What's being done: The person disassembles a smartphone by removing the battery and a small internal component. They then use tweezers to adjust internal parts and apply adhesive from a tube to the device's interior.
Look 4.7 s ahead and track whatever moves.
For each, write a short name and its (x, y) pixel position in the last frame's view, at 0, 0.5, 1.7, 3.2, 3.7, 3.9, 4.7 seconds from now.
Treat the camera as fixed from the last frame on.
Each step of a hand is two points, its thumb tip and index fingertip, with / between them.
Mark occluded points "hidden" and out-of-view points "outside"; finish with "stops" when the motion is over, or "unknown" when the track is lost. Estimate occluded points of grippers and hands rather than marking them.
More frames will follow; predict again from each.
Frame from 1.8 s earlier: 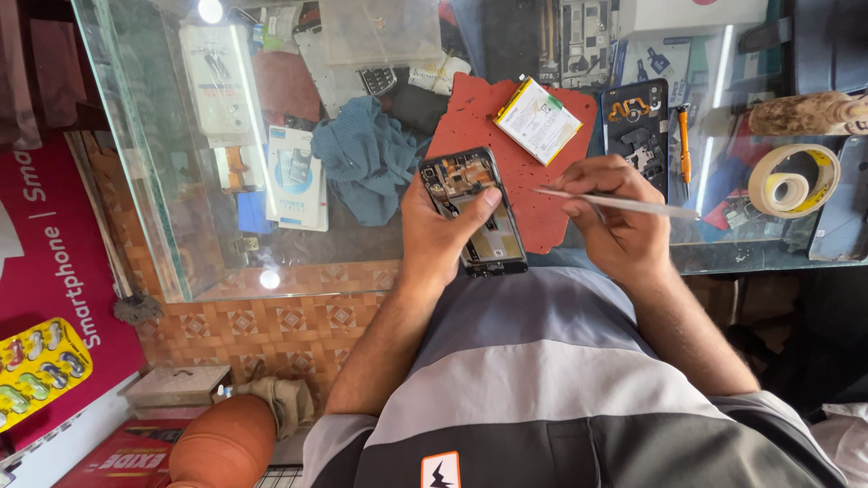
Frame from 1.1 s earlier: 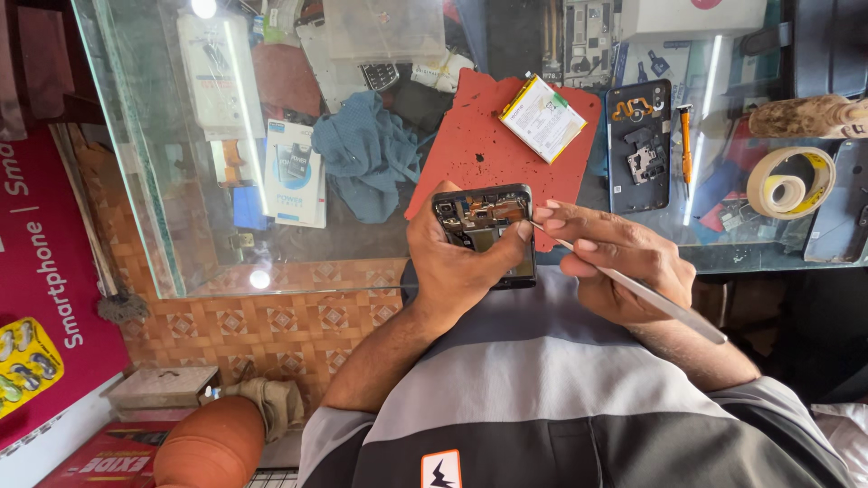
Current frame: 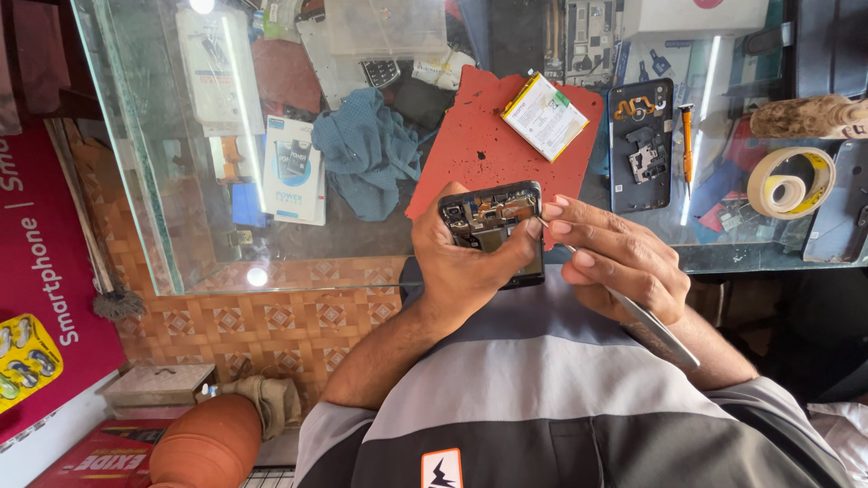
metal tweezers: (625, 301) (623, 296) (610, 308) (663, 280) (664, 284) (648, 290) (653, 258)
right hand: (561, 261)/(583, 246) (555, 260)/(580, 237) (553, 259)/(571, 241) (581, 232)/(599, 220) (583, 248)/(599, 226) (571, 245)/(588, 224) (574, 215)/(581, 205)

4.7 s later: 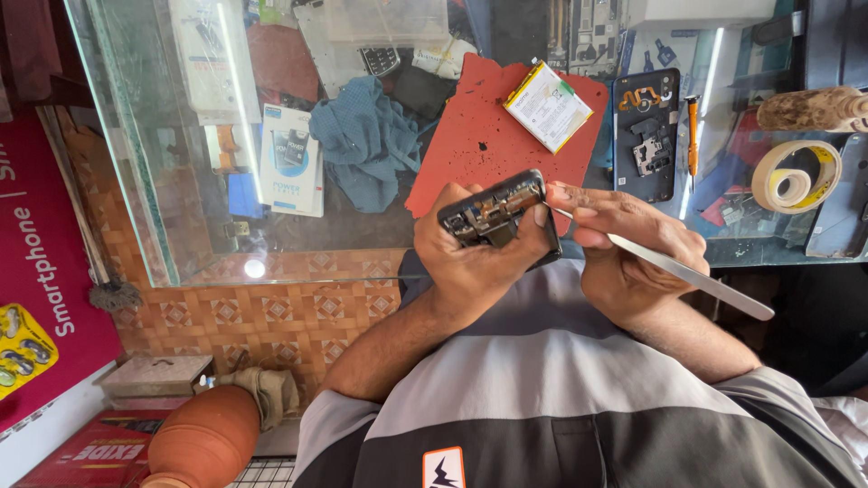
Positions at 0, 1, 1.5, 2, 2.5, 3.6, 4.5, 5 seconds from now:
opened black smartphone: (500, 220) (510, 191) (505, 196) (500, 212) (513, 223) (528, 238) stops
metal tweezers: (659, 260) (761, 110) (761, 107) (732, 148) (670, 243) (657, 271) (658, 281) (636, 286)
left hand: (542, 209)/(496, 221) (469, 158)/(488, 158) (522, 178)/(501, 150) (526, 182)/(507, 164) (537, 205)/(512, 189) (546, 225)/(525, 223) (538, 222)/(544, 201) (534, 219)/(542, 201)
right hand: (578, 214)/(586, 204) (752, 156)/(759, 150) (753, 159)/(758, 156) (723, 167)/(720, 165) (595, 220)/(630, 219) (583, 226)/(627, 230) (573, 236)/(626, 250) (556, 239)/(615, 252)

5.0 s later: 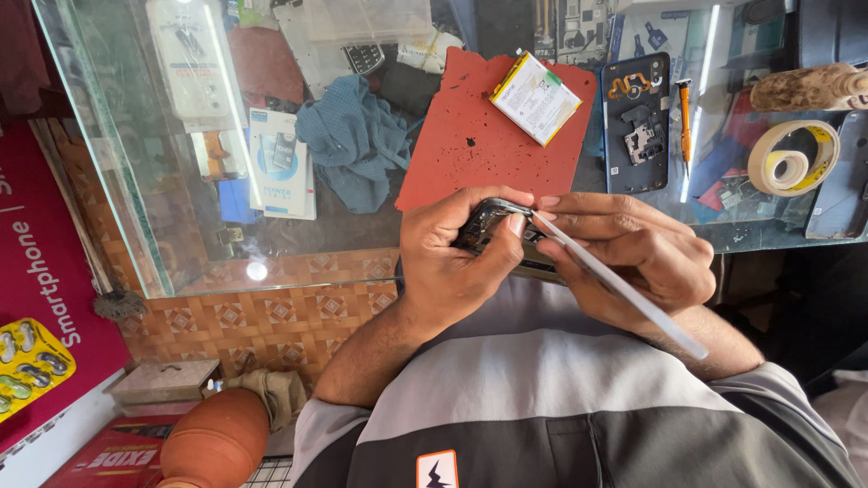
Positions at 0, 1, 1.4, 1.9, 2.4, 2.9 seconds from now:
opened black smartphone: (505, 235) (506, 237) (510, 239) (511, 238) (508, 235) (537, 209)
metal tweezers: (618, 283) (621, 281) (642, 279) (640, 276) (621, 285) (725, 165)
left hand: (517, 218)/(523, 199) (518, 220)/(523, 200) (521, 223)/(526, 202) (522, 219)/(525, 201) (525, 220)/(523, 192) (487, 181)/(501, 159)
right hand: (538, 238)/(596, 249) (540, 232)/(596, 248) (552, 236)/(614, 247) (546, 229)/(606, 244) (539, 219)/(590, 243) (640, 150)/(668, 161)

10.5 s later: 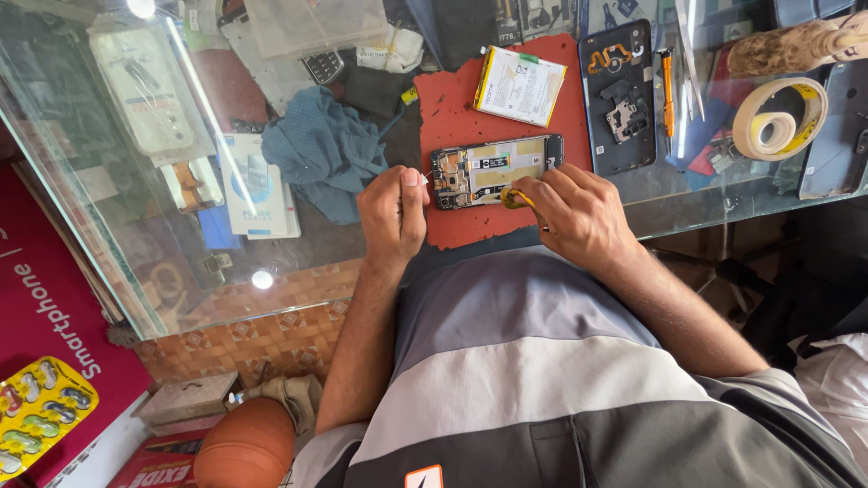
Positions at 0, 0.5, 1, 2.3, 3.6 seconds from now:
yellow adhesive tube: (523, 199) (541, 198) (526, 186) (541, 160) (564, 174)
left hand: (411, 168)/(418, 194) (411, 169)/(422, 189) (415, 171)/(434, 174) (420, 171)/(429, 179) (421, 171)/(426, 188)
right hand: (544, 206)/(521, 183) (563, 201)/(543, 182) (538, 186)/(527, 172) (559, 165)/(542, 140) (570, 180)/(562, 157)

